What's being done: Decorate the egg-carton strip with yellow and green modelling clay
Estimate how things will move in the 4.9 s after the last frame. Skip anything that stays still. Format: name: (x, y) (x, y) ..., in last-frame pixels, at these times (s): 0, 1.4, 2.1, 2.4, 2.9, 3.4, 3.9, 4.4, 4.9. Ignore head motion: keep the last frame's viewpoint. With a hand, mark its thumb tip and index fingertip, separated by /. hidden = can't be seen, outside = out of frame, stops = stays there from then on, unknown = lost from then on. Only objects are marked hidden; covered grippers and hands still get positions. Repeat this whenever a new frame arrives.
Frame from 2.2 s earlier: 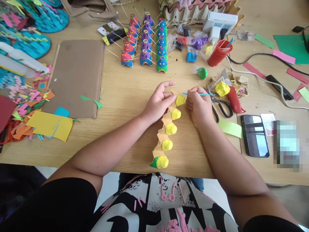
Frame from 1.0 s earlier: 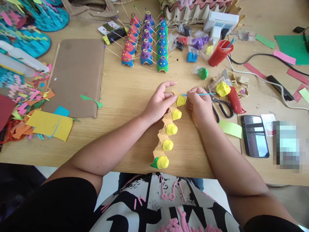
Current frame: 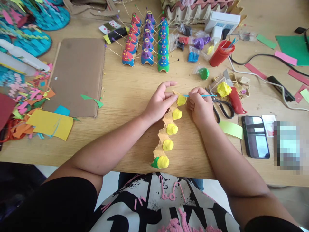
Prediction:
egg-carton strip with yellow clay: (168, 130) (168, 129) (168, 129) (169, 130) (167, 131) (168, 125) stops
blue sculpting tool: (200, 96) (197, 98) (197, 92) (198, 91) (196, 91) (202, 89) (190, 78) (186, 79) (184, 79)
left hand: (178, 95)/(176, 84) (177, 94)/(175, 83) (176, 96)/(176, 84) (177, 97)/(176, 85) (178, 98)/(176, 85) (174, 90)/(170, 80) (171, 89)/(169, 78) (173, 90)/(170, 79) (173, 91)/(170, 79)
right hand: (186, 90)/(193, 98) (181, 93)/(189, 100) (184, 89)/(190, 97) (187, 87)/(191, 95) (185, 88)/(192, 95) (191, 82)/(198, 91) (180, 77)/(185, 84) (174, 79)/(180, 86) (172, 81)/(178, 87)

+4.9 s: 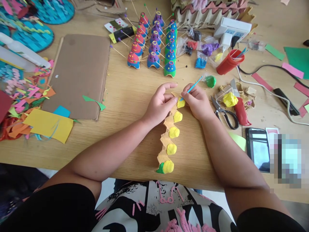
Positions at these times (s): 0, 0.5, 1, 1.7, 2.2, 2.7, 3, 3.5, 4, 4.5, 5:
right hand: (179, 90)/(184, 95) (185, 85)/(189, 93) (178, 90)/(184, 95) (179, 90)/(185, 95) (178, 90)/(185, 95) (183, 87)/(188, 92) (178, 90)/(184, 95) (184, 85)/(189, 93) (181, 88)/(187, 95) (178, 92)/(185, 96) (175, 95)/(182, 96)

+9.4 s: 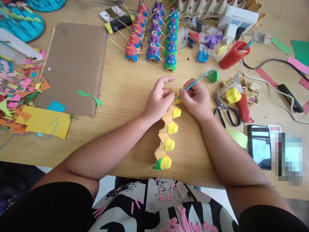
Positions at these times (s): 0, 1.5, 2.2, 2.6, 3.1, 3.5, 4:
blue sculpting tool: (192, 85) (196, 84) (195, 90) (194, 89) (193, 89) (193, 90) (191, 91)
left hand: (175, 92)/(174, 80) (173, 86)/(169, 76) (171, 83)/(167, 75) stops
right hand: (175, 90)/(182, 93) (182, 87)/(185, 88) (181, 88)/(183, 95) (179, 89)/(182, 95) (176, 89)/(181, 94) stops

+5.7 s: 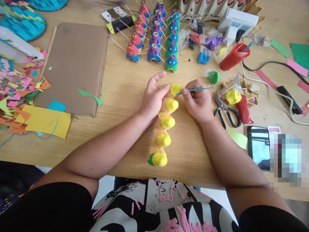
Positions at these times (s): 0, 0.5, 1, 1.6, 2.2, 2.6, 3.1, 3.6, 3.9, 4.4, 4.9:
blue sculpting tool: (196, 90) (196, 90) (196, 90) (195, 91) (194, 91) (193, 92) (194, 92) (193, 92) (198, 89) (199, 86) (204, 85)
right hand: (182, 90)/(182, 94) (183, 89)/(183, 94) (183, 88)/(182, 93) (182, 89)/(182, 94) (178, 90)/(179, 93) (180, 91)/(181, 96) (180, 92)/(180, 97) (179, 92)/(181, 96) (186, 89)/(185, 93) (186, 85)/(188, 90) (194, 82)/(192, 90)

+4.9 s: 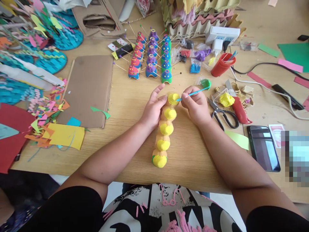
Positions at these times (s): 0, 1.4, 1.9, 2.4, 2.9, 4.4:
blue sculpting tool: (193, 93) (196, 92) (193, 94) (191, 98) (190, 99) (188, 99)
right hand: (183, 93)/(185, 98) (187, 91)/(188, 97) (181, 96)/(183, 98) (177, 98)/(181, 102) (174, 100)/(179, 104) (174, 100)/(178, 103)

